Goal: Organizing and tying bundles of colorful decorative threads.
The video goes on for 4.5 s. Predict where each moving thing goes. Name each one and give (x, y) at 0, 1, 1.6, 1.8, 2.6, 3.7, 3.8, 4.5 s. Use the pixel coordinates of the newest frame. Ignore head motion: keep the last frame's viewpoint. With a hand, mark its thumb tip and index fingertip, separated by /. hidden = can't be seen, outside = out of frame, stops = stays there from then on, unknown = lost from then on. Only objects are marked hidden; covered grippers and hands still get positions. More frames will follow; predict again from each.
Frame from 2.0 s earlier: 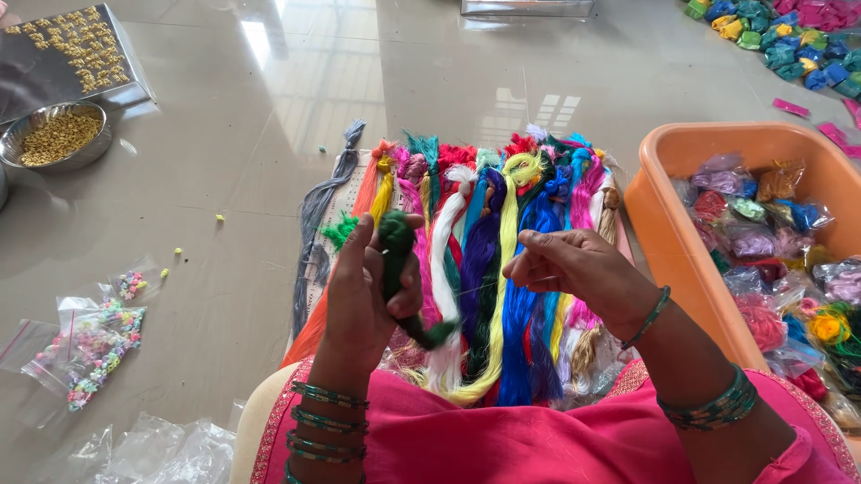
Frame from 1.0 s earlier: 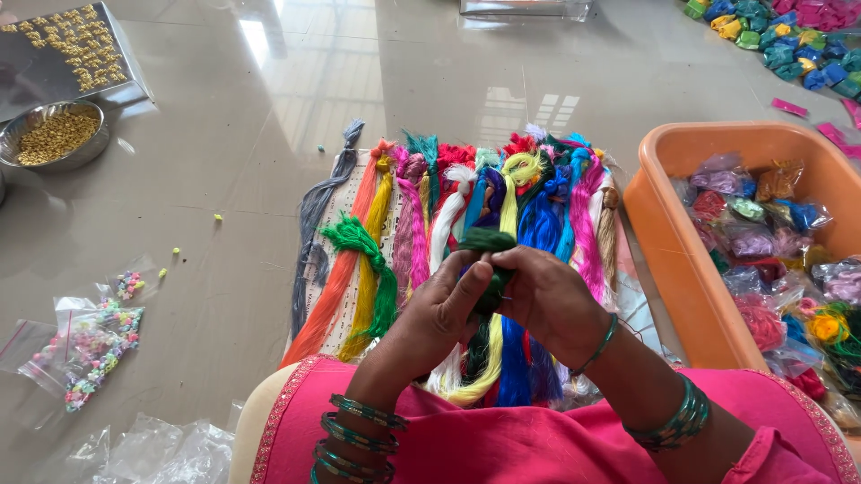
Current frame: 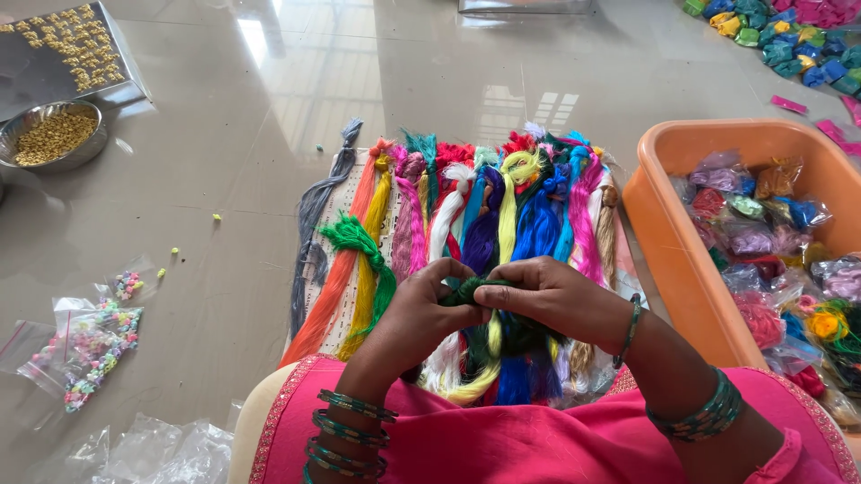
dark green thread bundle: (470, 290) (482, 249) (453, 291) (437, 277) (433, 272) (442, 284) stops
left hand: (484, 311)/(476, 280) (473, 287)/(483, 296) (430, 242)/(457, 222) (413, 236)/(433, 214) (356, 236)/(366, 212) (359, 238)/(363, 218) (359, 237)/(365, 217) (368, 237)/(373, 219)
right hand: (486, 291)/(481, 312) (505, 258)/(493, 252) (514, 238)/(493, 246) (456, 331)/(429, 292) (485, 301)/(483, 303) (494, 291)/(482, 270) (494, 288)/(483, 271) (490, 288)/(494, 286)

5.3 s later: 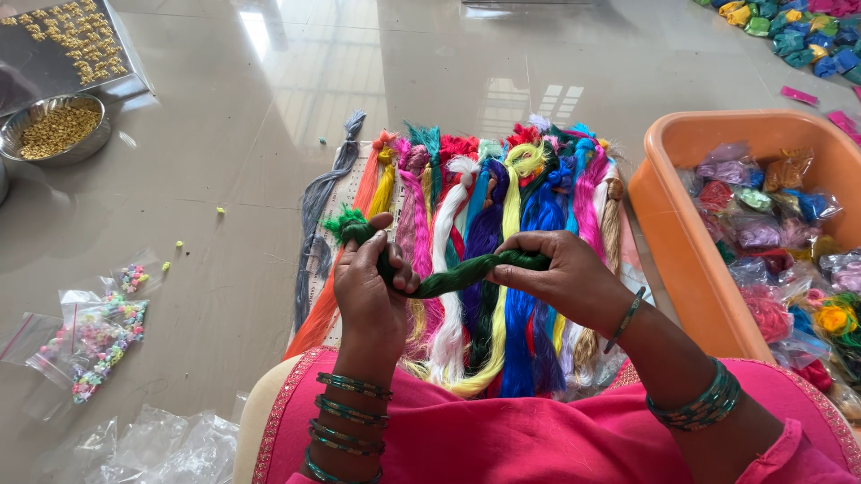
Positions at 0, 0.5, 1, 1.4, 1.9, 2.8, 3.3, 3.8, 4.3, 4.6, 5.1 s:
dark green thread bundle: (447, 281) (453, 289) (457, 281) (538, 219) (529, 267) (521, 226) (528, 229) (496, 257) (495, 262) (498, 254) (465, 315)
left hand: (377, 236)/(385, 219) (412, 233)/(428, 221) (416, 236)/(429, 229) (407, 249)/(419, 242) (431, 246)/(432, 226) (455, 268)/(458, 262) (449, 276)/(442, 271) (438, 260)/(434, 265) (449, 266)/(443, 274) (451, 267)/(445, 272) (455, 263)/(459, 273)
right hand: (492, 274)/(493, 273) (492, 277)/(492, 270) (498, 270)/(493, 262) (589, 197)/(590, 185) (552, 228)/(532, 226) (618, 187)/(609, 171) (634, 178)/(630, 165) (568, 208)/(538, 220) (566, 208)/(531, 221) (556, 219)/(540, 221) (548, 227)/(533, 224)

